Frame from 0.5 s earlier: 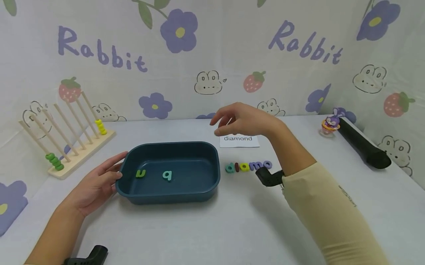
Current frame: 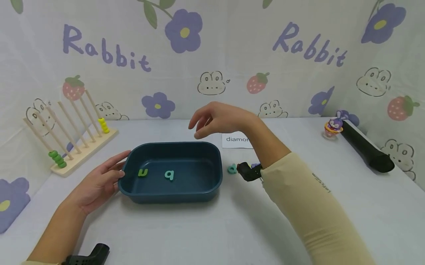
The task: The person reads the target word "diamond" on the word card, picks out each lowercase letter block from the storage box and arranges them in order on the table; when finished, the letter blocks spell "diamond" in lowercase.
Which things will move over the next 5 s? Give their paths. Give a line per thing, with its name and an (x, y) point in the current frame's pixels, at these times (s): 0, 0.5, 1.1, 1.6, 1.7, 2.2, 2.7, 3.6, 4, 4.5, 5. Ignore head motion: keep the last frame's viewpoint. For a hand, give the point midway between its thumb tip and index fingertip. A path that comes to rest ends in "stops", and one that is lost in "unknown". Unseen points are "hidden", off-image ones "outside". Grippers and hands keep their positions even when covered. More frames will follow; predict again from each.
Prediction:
green letter n block: (143, 173) (143, 173) (143, 173) (143, 173) (143, 173) (143, 173) (143, 173) (149, 173) (147, 172) (146, 166) (149, 160)
right hand: (198, 134) (177, 138) (158, 148) (153, 158) (153, 159) (150, 166) (152, 169) (158, 172) (158, 170) (156, 165) (158, 160)

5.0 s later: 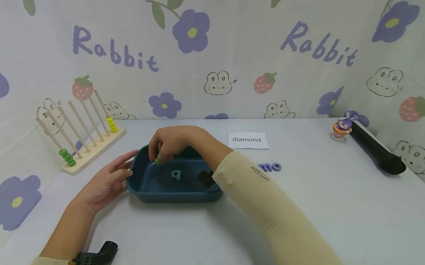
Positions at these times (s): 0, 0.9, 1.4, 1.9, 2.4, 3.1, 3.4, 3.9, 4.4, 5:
green letter n block: (156, 160) (174, 150) (186, 145) (200, 144) (213, 143) (229, 145) (238, 146) (254, 151) (272, 151) (290, 151)
right hand: (165, 159) (181, 151) (192, 146) (204, 142) (216, 144) (232, 146) (240, 147) (255, 150) (271, 150) (287, 151)

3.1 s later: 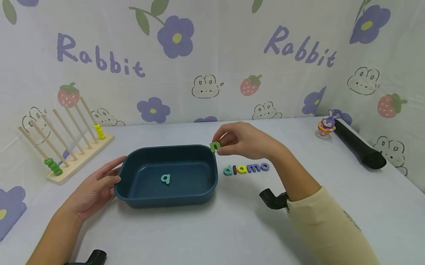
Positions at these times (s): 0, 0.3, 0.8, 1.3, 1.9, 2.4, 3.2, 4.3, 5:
green letter n block: (215, 146) (223, 147) (240, 152) (257, 151) (274, 150) (280, 156) (274, 165) stops
right hand: (220, 148) (227, 148) (242, 151) (258, 150) (273, 151) (278, 155) (273, 163) (273, 156) (242, 141)

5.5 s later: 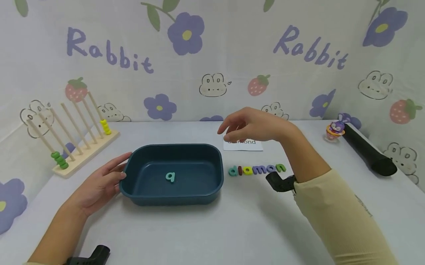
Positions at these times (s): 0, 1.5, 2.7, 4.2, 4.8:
teal letter d block: (171, 177) (171, 177) (172, 177) (166, 164) (169, 151)
right hand: (225, 137) (176, 146) (179, 173) (174, 162) (176, 150)

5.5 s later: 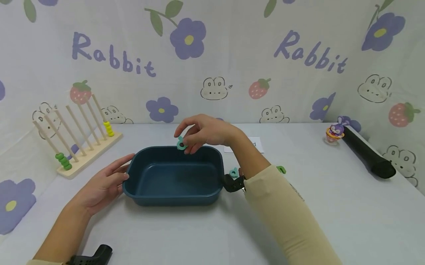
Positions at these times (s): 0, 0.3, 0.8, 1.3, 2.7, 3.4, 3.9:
teal letter d block: (181, 144) (189, 141) (208, 138) (229, 143) (283, 153) (291, 158) (290, 165)
right hand: (187, 140) (193, 137) (211, 136) (231, 141) (280, 153) (287, 157) (288, 163)

